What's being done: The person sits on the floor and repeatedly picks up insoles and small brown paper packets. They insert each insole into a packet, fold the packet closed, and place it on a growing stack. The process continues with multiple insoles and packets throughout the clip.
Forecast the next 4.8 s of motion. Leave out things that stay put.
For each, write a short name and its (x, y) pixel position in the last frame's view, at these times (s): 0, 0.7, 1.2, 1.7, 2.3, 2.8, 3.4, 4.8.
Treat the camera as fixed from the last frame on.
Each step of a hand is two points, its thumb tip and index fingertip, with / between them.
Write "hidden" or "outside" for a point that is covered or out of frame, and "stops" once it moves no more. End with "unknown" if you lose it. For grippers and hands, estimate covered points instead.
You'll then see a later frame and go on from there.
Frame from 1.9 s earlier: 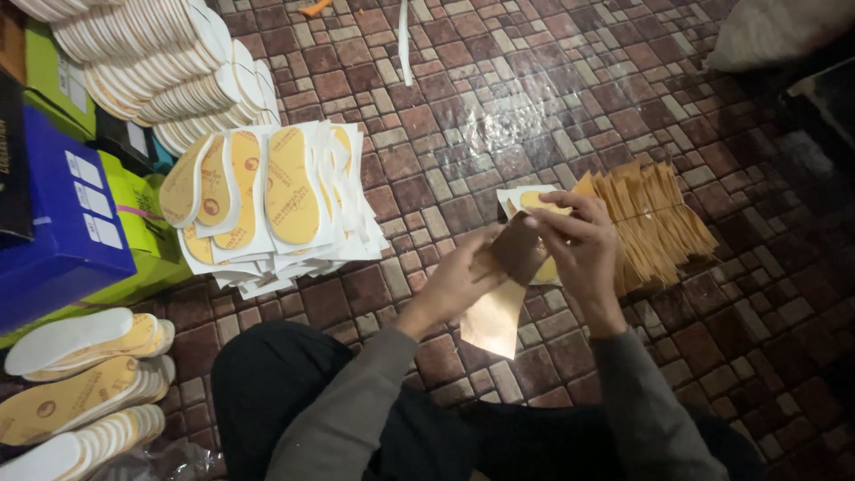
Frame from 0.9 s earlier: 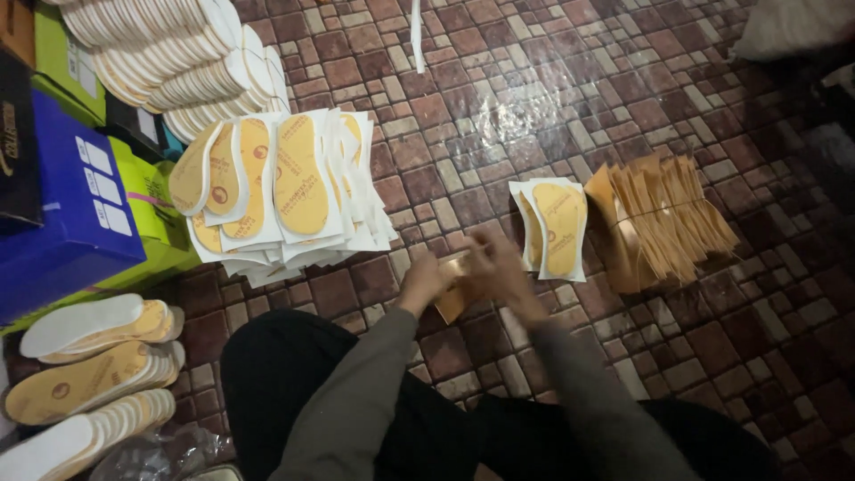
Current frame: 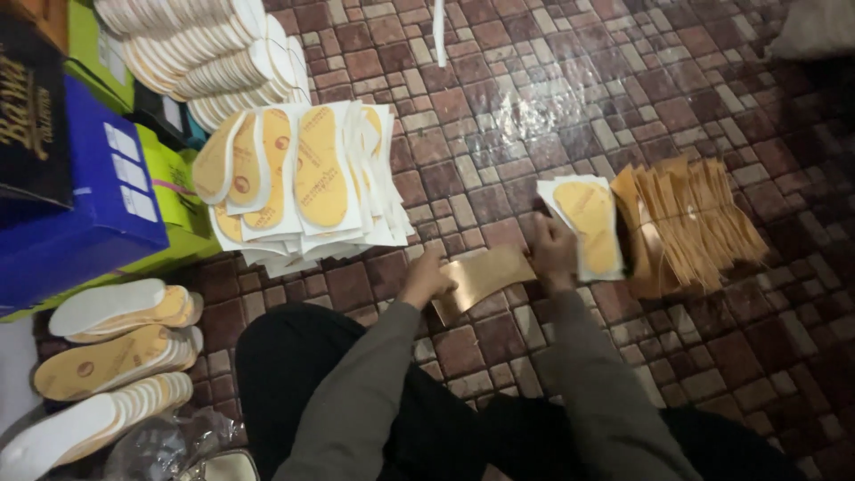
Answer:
yellow insole with gold foil sheet: (484, 277) (492, 250) (514, 234) (592, 230) stops
yellow insole with gold foil sheet: (321, 168) (321, 168) (321, 168) (321, 168) (317, 164) (345, 161) (518, 234) (522, 247)
left hand: (459, 285)/(445, 265) (462, 244)/(462, 244) (498, 223)/(491, 220) (492, 232)/(489, 227) (334, 202)/(316, 179) (370, 195)/(354, 179) (491, 247)/(508, 227) (522, 240)/(530, 238)
right hand: (527, 224)/(530, 234) (477, 282)/(474, 257) (515, 245)/(520, 219) (600, 235)/(619, 206) (351, 203)/(376, 171) (369, 197)/(365, 177) (565, 231)/(536, 222) (573, 210)/(578, 203)

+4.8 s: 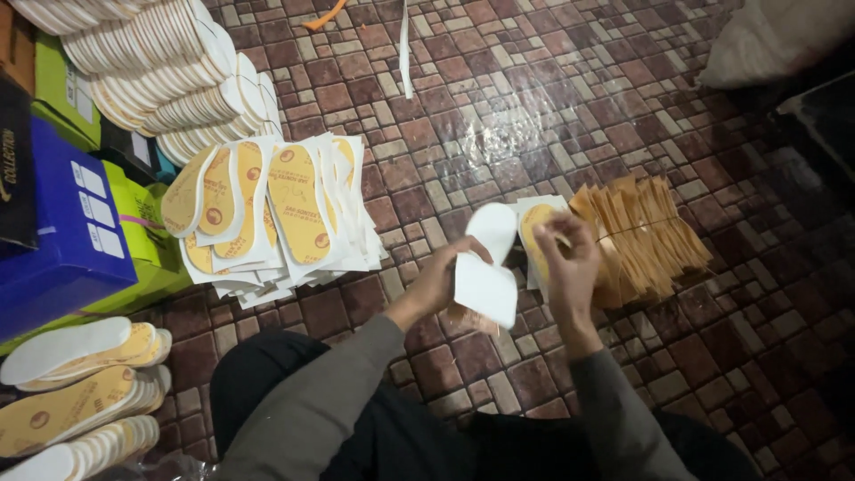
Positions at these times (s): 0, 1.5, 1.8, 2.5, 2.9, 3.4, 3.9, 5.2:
yellow insole with gold foil sheet: (486, 267) (490, 290) (484, 291) (472, 291) (472, 289) (465, 301) (473, 303) (472, 292)
left hand: (484, 261)/(491, 259) (495, 310)/(482, 276) (484, 302)/(486, 264) (469, 297)/(449, 272) (461, 300)/(450, 304) (466, 305)/(450, 309) (464, 309)/(457, 309) (464, 298)/(455, 299)
right hand: (526, 232)/(531, 225) (504, 249)/(502, 226) (486, 276)/(484, 247) (491, 266)/(492, 254) (496, 243)/(493, 244) (458, 242)/(465, 269) (457, 262)/(463, 286) (459, 256)/(467, 278)

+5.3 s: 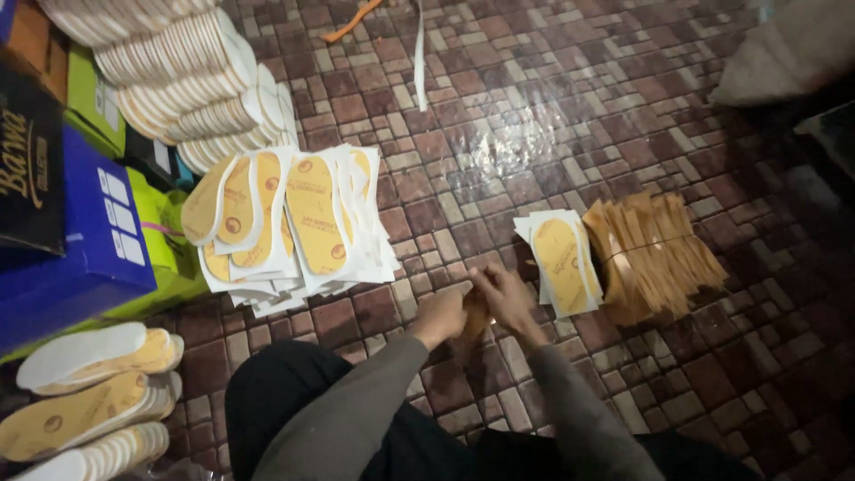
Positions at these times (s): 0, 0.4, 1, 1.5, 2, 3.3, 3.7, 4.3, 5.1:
yellow insole with gold foil sheet: (474, 314) (503, 281) (507, 305) (509, 299) (506, 301) (478, 311) (484, 302) (476, 314) (496, 257)
left hand: (472, 306)/(465, 309) (507, 275)/(481, 228) (495, 307)/(502, 277) (507, 299)/(508, 260) (510, 299)/(509, 260) (479, 327)/(462, 320) (461, 329)/(449, 317) (466, 333)/(453, 319) (470, 217)/(470, 243)
right hand: (473, 274)/(473, 284) (502, 278)/(507, 267) (529, 263)/(525, 256) (538, 254)/(541, 247) (532, 252)/(539, 241) (482, 257)/(487, 283) (453, 282)/(453, 296) (500, 253)/(504, 277) (517, 279)/(513, 264)

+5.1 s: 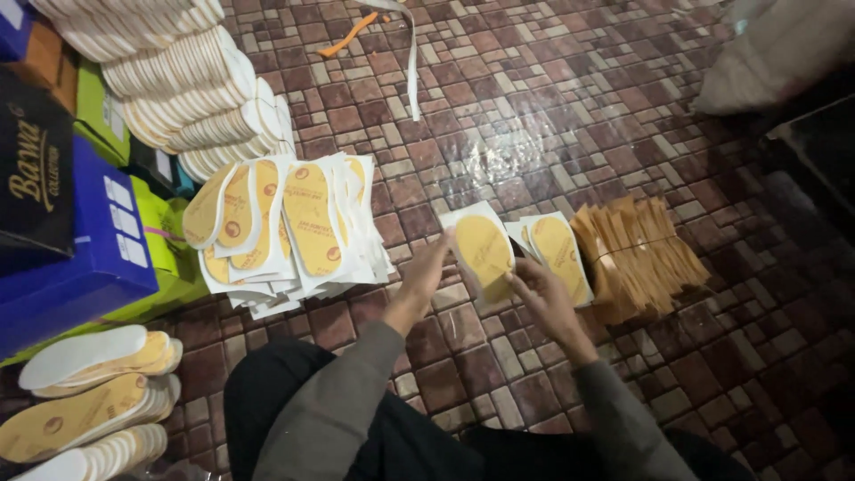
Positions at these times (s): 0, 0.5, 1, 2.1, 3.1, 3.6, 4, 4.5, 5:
yellow insole with gold foil sheet: (484, 255) (550, 256) (572, 270) stops
yellow insole with gold foil sheet: (313, 220) (313, 220) (302, 212) (455, 257) (490, 332) (503, 321) (485, 281) (493, 312) (489, 303)
left hand: (457, 217)/(459, 243) (487, 276)/(484, 265) (346, 225)/(322, 200) (455, 257)/(449, 237) (497, 315)/(493, 256) (514, 316)/(510, 286) (478, 287)/(486, 251) (495, 324)/(507, 306) (494, 303)/(501, 291)
right hand: (504, 276)/(500, 263) (551, 257)/(555, 252) (403, 250)/(412, 224) (457, 269)/(463, 246) (496, 272)/(497, 265) (518, 260)/(518, 253) (475, 297)/(474, 290) (517, 265)/(518, 257) (509, 271)/(505, 242)

